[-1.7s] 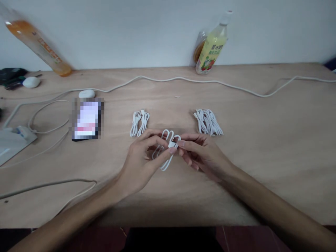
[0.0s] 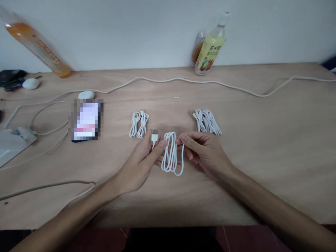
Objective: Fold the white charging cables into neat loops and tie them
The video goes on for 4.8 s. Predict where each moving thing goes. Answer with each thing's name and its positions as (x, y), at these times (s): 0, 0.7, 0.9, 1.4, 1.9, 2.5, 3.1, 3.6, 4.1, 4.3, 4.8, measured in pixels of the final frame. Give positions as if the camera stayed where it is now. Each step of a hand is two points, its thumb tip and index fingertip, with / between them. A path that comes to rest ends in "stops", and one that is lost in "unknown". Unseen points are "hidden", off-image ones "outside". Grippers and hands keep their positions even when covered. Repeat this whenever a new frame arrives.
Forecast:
white USB charging cable: (170, 152) (174, 141) (172, 141) (173, 142) (173, 144) (171, 144) (171, 148) (170, 151) (170, 153) (169, 152) (167, 150)
left hand: (175, 142)/(164, 148) (166, 136)/(170, 143) (162, 130)/(164, 143) (160, 130)/(161, 132) (170, 142)/(174, 138) (162, 140)/(164, 147) (166, 142)/(159, 157) (170, 150)/(168, 159) (175, 151)/(177, 152) (176, 150)/(171, 155) (166, 142)/(162, 151)
right hand: (178, 134)/(175, 146) (192, 122)/(187, 134) (193, 123)/(187, 134) (192, 124)/(186, 137) (187, 129)/(182, 140) (184, 129)/(180, 141) (182, 131)/(179, 143) (181, 133)/(177, 144) (179, 133)/(178, 147) (177, 136)/(174, 151) (174, 139)/(165, 150)

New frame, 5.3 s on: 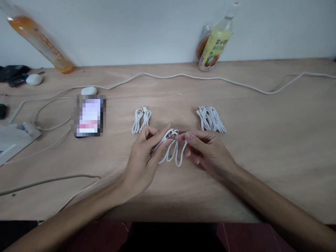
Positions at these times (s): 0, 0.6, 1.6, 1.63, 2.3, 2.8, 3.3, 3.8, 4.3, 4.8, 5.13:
white USB charging cable: (171, 146) (173, 144) (174, 144) (174, 144) (174, 149) (171, 143) (172, 137) (175, 143) (175, 147) (175, 148) (172, 150)
left hand: (169, 140)/(177, 132) (164, 132)/(171, 130) (161, 122)/(169, 122) (160, 121)/(169, 123) (165, 130)/(167, 150) (169, 131)/(170, 133) (150, 117)/(151, 138) (164, 126)/(168, 140) (170, 133)/(174, 140) (170, 133)/(170, 144) (168, 133)/(169, 144)
right hand: (182, 132)/(174, 143) (180, 132)/(175, 142) (184, 127)/(178, 138) (185, 126)/(178, 138) (179, 134)/(175, 146) (181, 130)/(175, 141) (191, 120)/(185, 133) (186, 125)/(181, 138) (183, 128)/(179, 141) (181, 131)/(177, 143) (177, 138)/(179, 153)

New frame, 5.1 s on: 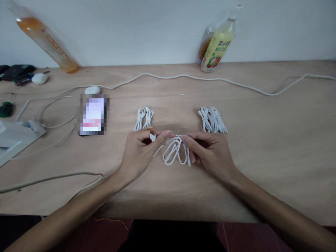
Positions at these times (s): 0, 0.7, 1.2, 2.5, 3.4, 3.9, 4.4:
white USB charging cable: (175, 149) (177, 153) (176, 149) (175, 144) (171, 141) (178, 141) (177, 138)
left hand: (171, 132)/(172, 143) (170, 131)/(173, 134) (172, 139)/(174, 143) (156, 140)/(149, 165) (173, 130)/(164, 125) (166, 125)/(174, 130) (180, 139)/(171, 131)
right hand: (180, 137)/(182, 152) (181, 134)/(175, 146) (181, 135)/(175, 143) (184, 128)/(177, 139) (189, 125)/(181, 137) (200, 118)/(190, 133) (201, 118)/(191, 129)

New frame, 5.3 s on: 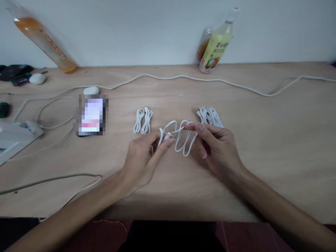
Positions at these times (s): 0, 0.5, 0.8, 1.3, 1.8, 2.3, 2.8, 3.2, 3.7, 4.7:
white USB charging cable: (178, 137) (181, 137) (181, 143) (184, 150) (180, 163) (186, 144) (178, 134) (183, 141) (182, 141) (176, 142)
left hand: (170, 139)/(166, 149) (167, 140)/(171, 141) (165, 140)/(168, 148) (174, 153)/(183, 149) (189, 164)/(188, 166) (175, 140)/(156, 147) (165, 131)/(153, 129) (175, 138)/(179, 150) (168, 129)/(177, 139) (165, 128)/(173, 130)
right hand: (192, 121)/(185, 130) (200, 116)/(189, 128) (199, 120)/(187, 132) (192, 124)/(186, 140) (177, 141)/(179, 155) (189, 123)/(188, 136) (194, 117)/(190, 130) (192, 119)/(188, 132) (192, 121)/(189, 133) (187, 125)/(184, 137)

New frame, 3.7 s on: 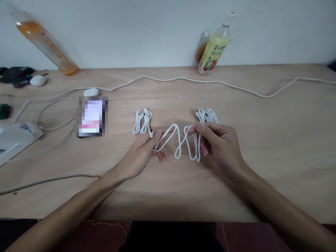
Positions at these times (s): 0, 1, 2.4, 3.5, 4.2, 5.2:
white USB charging cable: (180, 142) (174, 143) (173, 140) (163, 135) (167, 138) (170, 141)
left hand: (166, 130)/(176, 140) (163, 129)/(171, 131) (172, 132)/(178, 129) (156, 123)/(168, 122) (160, 126)/(172, 123) (177, 137)/(180, 131)
right hand: (190, 122)/(187, 134) (185, 126)/(183, 138) (194, 116)/(192, 136) (181, 132)/(176, 129) (181, 131)/(180, 134) (178, 133)/(178, 136)

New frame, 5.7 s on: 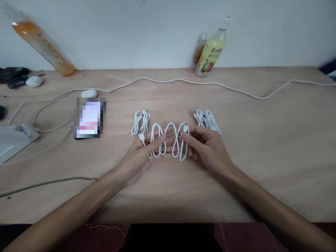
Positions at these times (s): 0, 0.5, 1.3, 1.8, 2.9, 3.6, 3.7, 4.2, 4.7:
left hand: (173, 136)/(175, 131) (171, 135)/(172, 130) (172, 134)/(171, 131) (172, 137)/(175, 127) (168, 133)/(175, 128) (169, 132)/(177, 127) (163, 129)/(172, 123) (162, 130)/(170, 122) (160, 127)/(171, 121)
right hand: (177, 132)/(179, 139) (180, 131)/(181, 124) (183, 128)/(191, 129) (186, 125)/(187, 140) (177, 139)/(174, 123) (173, 147)/(173, 150) (176, 138)/(178, 147) (182, 129)/(182, 137) (184, 127)/(186, 134)

